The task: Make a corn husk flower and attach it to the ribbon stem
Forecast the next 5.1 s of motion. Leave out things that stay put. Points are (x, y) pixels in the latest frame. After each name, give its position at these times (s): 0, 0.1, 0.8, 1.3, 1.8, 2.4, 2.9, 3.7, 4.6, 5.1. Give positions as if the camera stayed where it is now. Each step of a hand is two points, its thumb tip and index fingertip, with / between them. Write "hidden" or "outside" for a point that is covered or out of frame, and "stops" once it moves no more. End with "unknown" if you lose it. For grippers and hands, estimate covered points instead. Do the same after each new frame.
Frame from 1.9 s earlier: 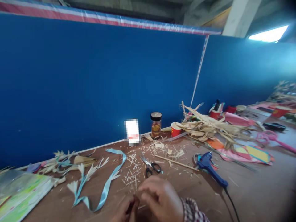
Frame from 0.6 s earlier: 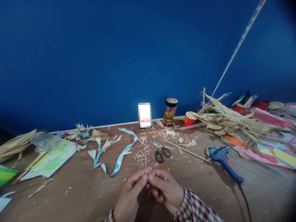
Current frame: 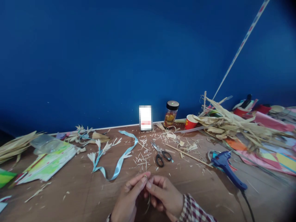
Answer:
thin corn husk strip: (148, 185) (148, 186) (149, 184) (152, 185) (152, 187) (150, 180) (151, 181) (151, 182) (153, 170) (146, 172)
left hand: (146, 178)/(148, 174) (146, 178)/(148, 174) (150, 182)/(156, 185) (151, 183)/(154, 193) (150, 183)/(154, 196) (148, 178)/(150, 188) (149, 179)/(152, 191) (150, 180)/(152, 189) (141, 181)/(140, 178) (157, 178)/(157, 173)
right hand: (147, 182)/(147, 190) (147, 183)/(146, 191) (152, 180)/(146, 181) (155, 180)/(147, 182) (155, 181)/(150, 183) (155, 177)/(148, 176) (155, 178)/(150, 180) (155, 177)/(151, 180) (166, 158)/(163, 161) (162, 167)/(159, 166)

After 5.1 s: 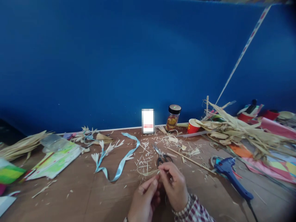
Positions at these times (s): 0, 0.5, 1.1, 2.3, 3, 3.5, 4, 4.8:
black-handled scissors: (161, 157) (161, 157) (161, 158) (166, 164) (156, 183) (156, 185) (156, 186) (160, 169)
thin corn husk strip: (147, 175) (141, 169) (145, 167) (141, 163) (140, 165) (144, 169) (147, 168) (143, 167)
left hand: (157, 181)/(158, 177) (146, 176)/(146, 171) (148, 173)/(148, 169) (140, 169)/(139, 169) (137, 167)/(137, 169) (142, 169)/(142, 173) (144, 169)/(144, 175) (140, 167)/(143, 170)
right hand: (162, 171)/(160, 170) (156, 180)/(151, 180) (167, 164)/(167, 164) (163, 176)/(160, 160) (157, 205)/(157, 194) (154, 204)/(152, 192) (152, 201)/(151, 192) (159, 182)/(162, 171)

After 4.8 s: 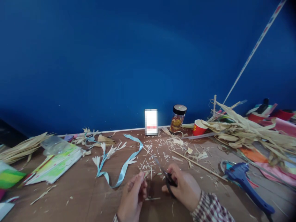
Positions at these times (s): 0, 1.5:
black-handled scissors: (166, 175) (172, 169)
left hand: (144, 173)/(147, 175) (151, 179)/(154, 179)
right hand: (165, 189)/(168, 176) (176, 173)/(173, 170)

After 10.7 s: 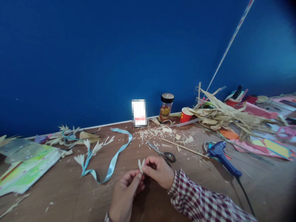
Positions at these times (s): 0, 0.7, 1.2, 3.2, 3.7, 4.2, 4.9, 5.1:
blue hot glue gun: (220, 155) (220, 155) hidden (232, 152) (230, 149) (238, 146) (242, 141) (254, 142)
two-pointed corn husk petal piece: (141, 166) (140, 168) (137, 165) hidden hidden (183, 179) (217, 150) (218, 152)
left hand: (142, 173)/(142, 174) (143, 176)/(142, 171) (140, 172)/(138, 169) unknown
right hand: (142, 168)/(143, 171) (142, 168)/(142, 171) (187, 114)/(186, 111) (236, 161)/(240, 160) (234, 159)/(234, 157) (244, 155)/(238, 156) (250, 151)/(244, 154) (262, 150)/(249, 154)

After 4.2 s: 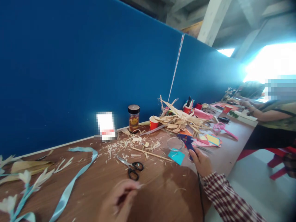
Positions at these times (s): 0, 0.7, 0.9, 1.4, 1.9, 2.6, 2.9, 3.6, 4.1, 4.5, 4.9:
blue hot glue gun: (188, 144) (191, 138) (197, 137) (201, 137) (169, 146) (137, 149) (138, 150) (138, 152) (148, 143) (157, 141) (157, 141)
two-pointed corn husk petal piece: (140, 186) (174, 151) (175, 152) (166, 148) (118, 174) (105, 183) (102, 188) (100, 187) hidden hidden hidden
left hand: (142, 187)/(146, 186) (171, 150)/(173, 149) (170, 152)/(172, 152) (163, 149)/(165, 152) (120, 184)/(117, 182) (101, 189)/(105, 185) (95, 187)/(98, 186) (130, 153)/(131, 155) (120, 145)/(122, 147) (129, 141)/(130, 144) (129, 140)/(130, 139)
right hand: (190, 151)/(188, 152) (193, 146)/(191, 149) (198, 144)/(194, 149) (206, 144)/(198, 148) (175, 154)/(166, 156) (137, 159)/(136, 160) (137, 161)/(137, 162) (136, 164)/(134, 161) (144, 153)/(144, 154) (151, 147)/(152, 150) (151, 148)/(151, 152)

